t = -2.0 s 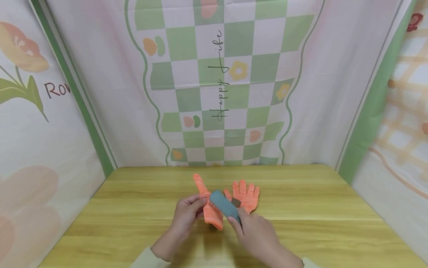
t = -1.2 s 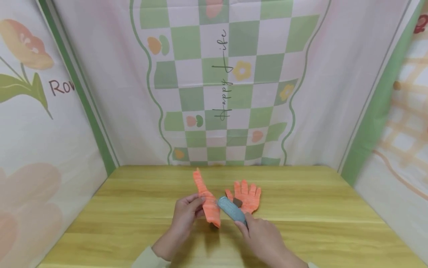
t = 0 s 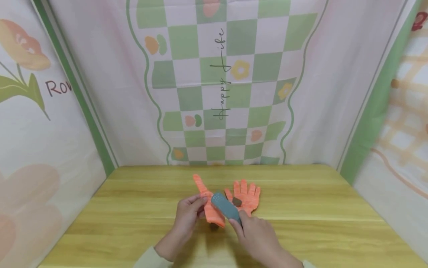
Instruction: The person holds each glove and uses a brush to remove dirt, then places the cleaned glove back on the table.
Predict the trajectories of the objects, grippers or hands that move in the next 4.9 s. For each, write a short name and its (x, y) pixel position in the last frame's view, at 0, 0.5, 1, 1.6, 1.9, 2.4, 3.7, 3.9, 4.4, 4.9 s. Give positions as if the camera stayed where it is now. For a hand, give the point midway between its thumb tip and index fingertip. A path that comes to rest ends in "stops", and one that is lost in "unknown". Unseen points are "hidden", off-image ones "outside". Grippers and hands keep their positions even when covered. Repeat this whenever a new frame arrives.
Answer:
blue-grey brush: (227, 208) (229, 208) (239, 210) (229, 205) (228, 207) (230, 209) (228, 206) (227, 208) (229, 209) (238, 211)
right hand: (243, 224) (246, 224) (253, 222) (245, 222) (243, 223) (245, 224) (244, 223) (243, 224) (244, 224) (252, 223)

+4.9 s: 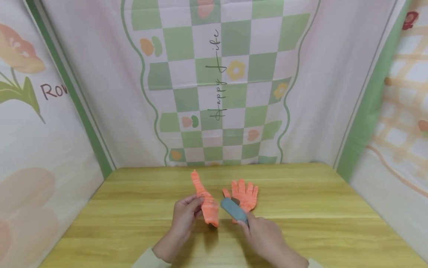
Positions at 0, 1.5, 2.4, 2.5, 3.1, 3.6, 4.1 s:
blue-grey brush: (235, 211) (227, 209) (230, 204) (227, 206) (227, 210) (232, 212) (233, 203)

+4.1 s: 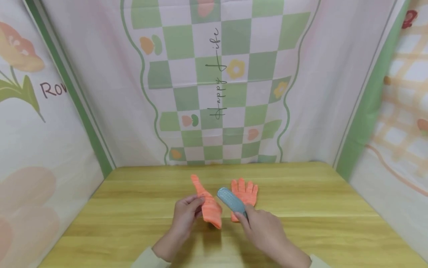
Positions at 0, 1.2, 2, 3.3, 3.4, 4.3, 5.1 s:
blue-grey brush: (233, 202) (230, 210) (226, 206) (238, 210) (238, 205) (225, 207) (230, 201)

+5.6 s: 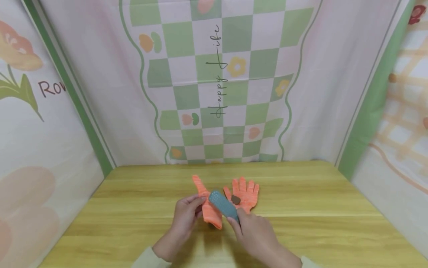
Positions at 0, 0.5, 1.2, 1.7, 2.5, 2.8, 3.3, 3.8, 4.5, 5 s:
orange knit glove: (209, 205) (208, 203) (204, 196) (202, 191) (198, 182) (198, 183) (196, 185) (194, 187) (192, 190) (193, 190)
blue-grey brush: (225, 205) (229, 207) (242, 211) (244, 214) (247, 220) (247, 221) (247, 222) stops
left hand: (216, 196) (213, 194) (208, 188) (208, 182) (202, 174) (203, 175) (200, 180) (196, 185) (191, 192) (185, 191)
right hand: (242, 222) (245, 223) (258, 227) (261, 230) (264, 235) stops

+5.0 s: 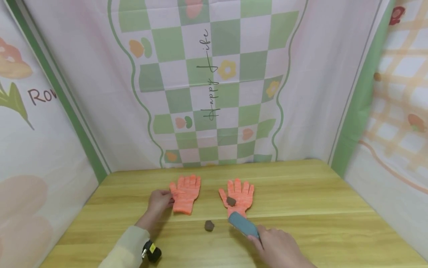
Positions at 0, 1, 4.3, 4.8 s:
blue-grey brush: (244, 225) (253, 220) (273, 216) (272, 215)
left hand: (180, 194) (197, 190) unknown
right hand: (261, 238) (269, 235) (288, 228) (288, 229)

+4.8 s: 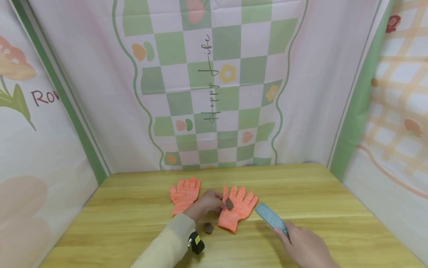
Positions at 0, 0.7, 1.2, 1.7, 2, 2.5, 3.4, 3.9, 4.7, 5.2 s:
orange knit glove: hidden (235, 210) (233, 210) (231, 209) (230, 211) (229, 211) (217, 208) stops
blue-grey brush: (272, 218) (270, 217) (264, 213) (252, 208) (247, 208) (244, 207) (240, 209) (239, 206) (237, 206) (249, 206)
brown dirt clump: hidden (230, 203) (231, 201) (231, 199) (230, 199) (228, 199) (222, 201) (223, 204) (258, 259) (258, 259)
right hand: (287, 232) (285, 229) (278, 228) (267, 224) (262, 224) (258, 223) (256, 223) (255, 222) (253, 220) (263, 220)

